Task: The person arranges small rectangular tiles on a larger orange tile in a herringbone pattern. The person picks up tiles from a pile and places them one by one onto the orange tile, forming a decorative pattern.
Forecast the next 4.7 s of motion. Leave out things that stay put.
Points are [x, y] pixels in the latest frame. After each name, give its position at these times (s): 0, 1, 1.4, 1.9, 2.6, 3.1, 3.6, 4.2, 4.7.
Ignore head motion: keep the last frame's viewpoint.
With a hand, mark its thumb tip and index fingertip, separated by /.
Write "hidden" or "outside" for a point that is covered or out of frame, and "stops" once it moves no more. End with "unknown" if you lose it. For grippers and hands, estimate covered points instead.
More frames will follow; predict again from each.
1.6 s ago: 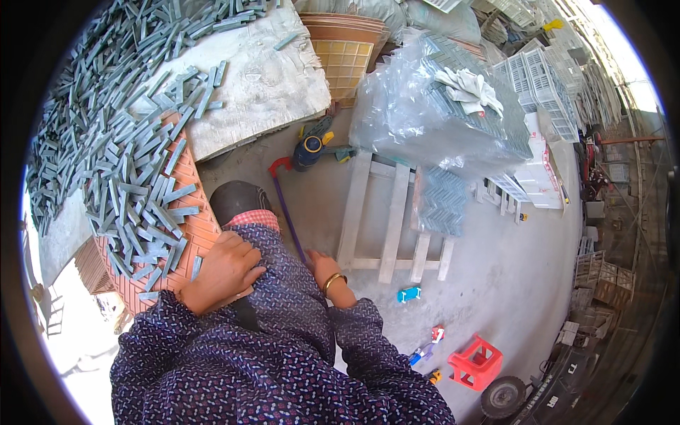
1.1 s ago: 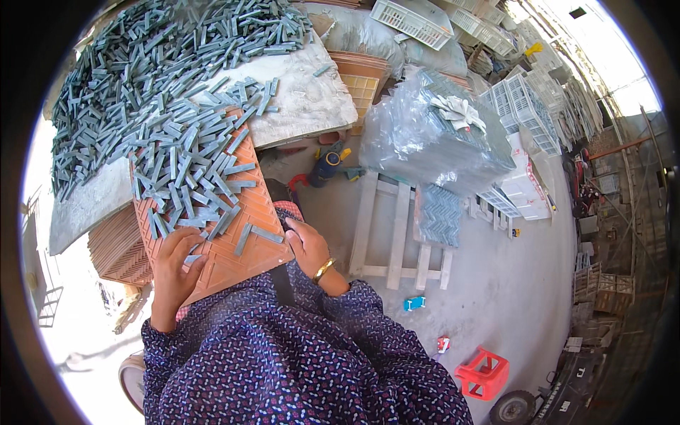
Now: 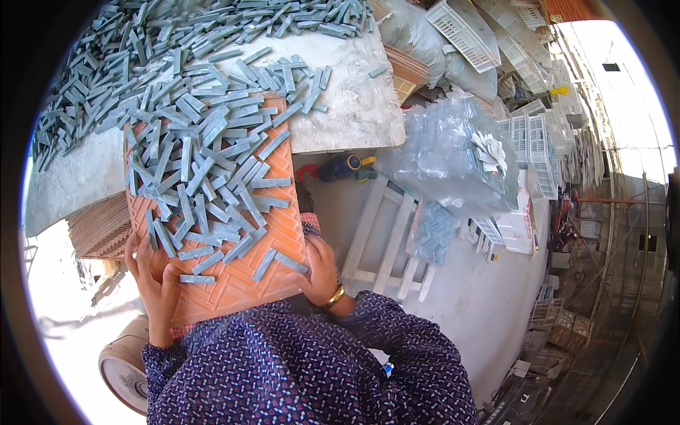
small grey-blue tile: hidden [255, 203] [255, 203] [258, 198] [293, 226] stops
left hand: [169, 259]/[148, 234] [175, 265]/[149, 236] [244, 288]/[239, 265] [234, 260]/[235, 242] [256, 271]/[255, 254] [260, 263]/[261, 248] [260, 254]/[255, 241] [257, 252]/[254, 236] [248, 262]/[245, 246]
right hand: [289, 274]/[307, 237] [293, 276]/[314, 233] [302, 262]/[303, 253] [270, 222]/[274, 204] [308, 256]/[310, 248] [300, 248]/[307, 237] [300, 246]/[303, 233] [297, 248]/[298, 239] [299, 237]/[302, 220]

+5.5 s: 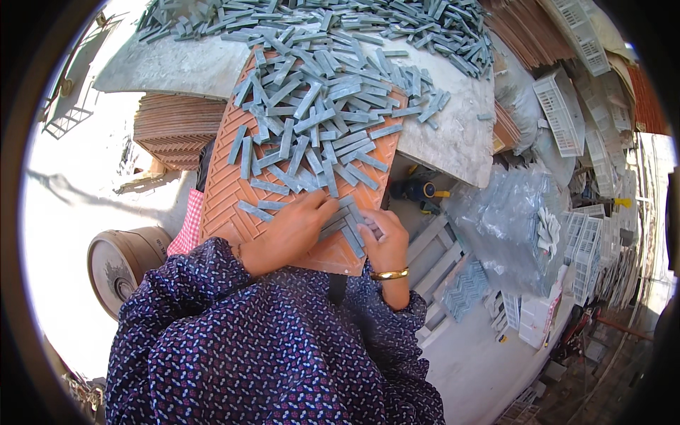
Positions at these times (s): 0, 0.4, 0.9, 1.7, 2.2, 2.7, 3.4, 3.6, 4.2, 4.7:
small grey-blue tile: [361, 176] [361, 176] [364, 177] [364, 207] stops
small grey-blue tile: [345, 174] [345, 174] [345, 174] [345, 174] [345, 174] [361, 179] [364, 194] stops
small grey-blue tile: [371, 161] [371, 161] [371, 161] [371, 161] [371, 161] [371, 161] [371, 161] [371, 161] [371, 161] [373, 180]
left hand: [323, 220]/[334, 204] [316, 223]/[333, 203] [323, 218]/[336, 205] [323, 198]/[332, 186] [324, 218]/[330, 192] [319, 226]/[323, 203] [312, 203]/[316, 187] [300, 207]/[303, 189] [298, 201]/[302, 183] [295, 195]/[296, 182]
right hand: [360, 227]/[363, 215] [351, 205]/[354, 197] [373, 186]/[377, 173] [365, 220]/[371, 210] [365, 209]/[370, 201] [365, 195]/[370, 182] [367, 196]/[373, 187] [363, 196]/[369, 190] [362, 191]/[367, 183] [372, 190]/[378, 177]

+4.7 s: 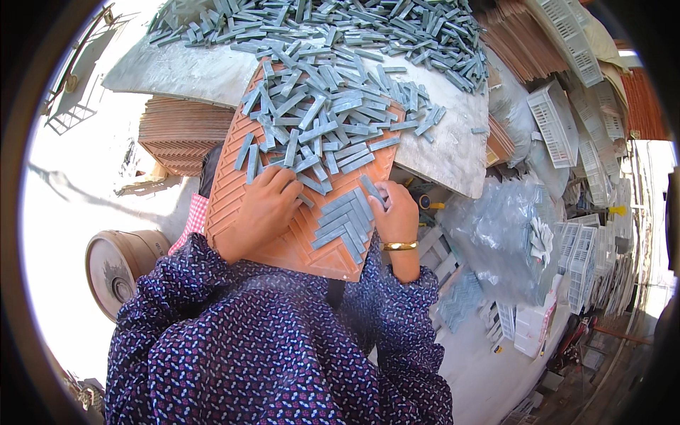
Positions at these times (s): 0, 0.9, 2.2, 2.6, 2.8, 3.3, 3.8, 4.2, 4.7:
bunch of grey-blue tiles: [317, 115] [317, 115] [317, 115] [317, 115] [317, 115] [316, 110] [321, 101] [319, 97] [315, 95]
left hand: [297, 203]/[299, 190] [313, 213]/[317, 200] [324, 200]/[331, 190] [310, 198]/[314, 191] [304, 197]/[309, 188] [321, 182]/[347, 164] [302, 95]/[304, 77] [286, 102]/[295, 87] [324, 154]/[327, 144]
right hand: [371, 200]/[376, 188] [372, 202]/[376, 199] [358, 199]/[365, 197] [365, 200]/[371, 200] [373, 208]/[376, 208] [367, 165]/[380, 146] [314, 105]/[326, 73] [367, 139]/[376, 107] [369, 136]/[373, 110]

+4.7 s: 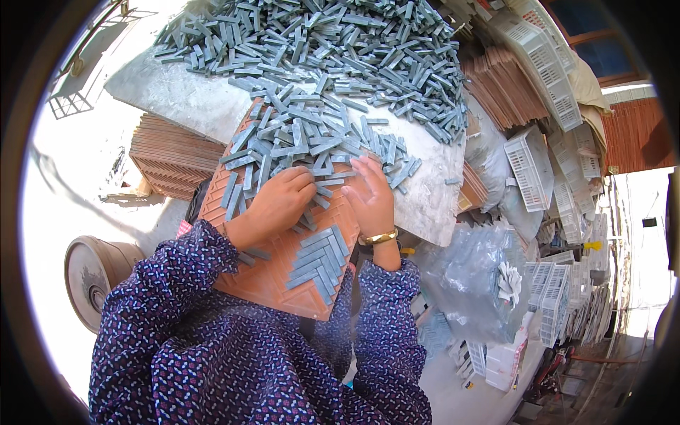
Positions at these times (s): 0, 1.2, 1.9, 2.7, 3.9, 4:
left hand: [305, 200]/[309, 192] [310, 239]/[313, 224] [295, 238]/[302, 224] [283, 251]/[285, 233] [310, 232]/[316, 226] [308, 233]/[315, 225]
right hand: [349, 187]/[355, 163] [351, 239]/[354, 232] [326, 235]/[333, 219] [325, 227]/[320, 218] [351, 235]/[355, 224] [351, 231]/[354, 220]

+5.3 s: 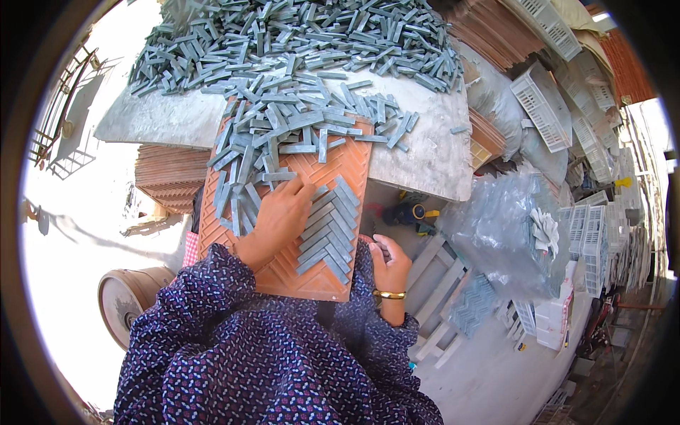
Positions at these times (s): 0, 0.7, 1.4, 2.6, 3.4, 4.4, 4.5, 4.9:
left hand: [308, 204]/[311, 192] [314, 202]/[324, 192] [315, 205]/[325, 191] [308, 198]/[314, 177] [311, 197]/[316, 188] [341, 186]/[339, 178] [342, 182]/[340, 175] [344, 178]/[343, 172]
right hand: [372, 245]/[377, 237] [379, 221]/[380, 214] [357, 186]/[364, 171] [348, 163]/[343, 152] [364, 176]/[364, 167] [387, 184]/[390, 175] stops

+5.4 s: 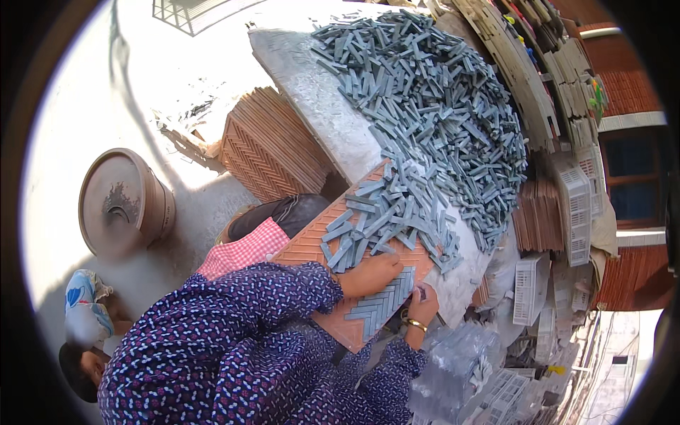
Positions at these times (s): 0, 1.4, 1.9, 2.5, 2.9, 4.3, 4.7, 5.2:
left hand: [387, 275]/[393, 270] [381, 274]/[389, 271] [381, 273]/[389, 269] [381, 272]/[391, 268] [385, 265]/[393, 257] [395, 256]/[394, 255] [394, 252]/[395, 250] [394, 259]/[400, 255]
right hand: [415, 289]/[418, 283] [410, 284]/[415, 276] [407, 276]/[411, 273] [407, 264]/[413, 256] [402, 262]/[403, 255] [406, 278]/[415, 271] [407, 266]/[413, 260] [414, 258]/[415, 257]

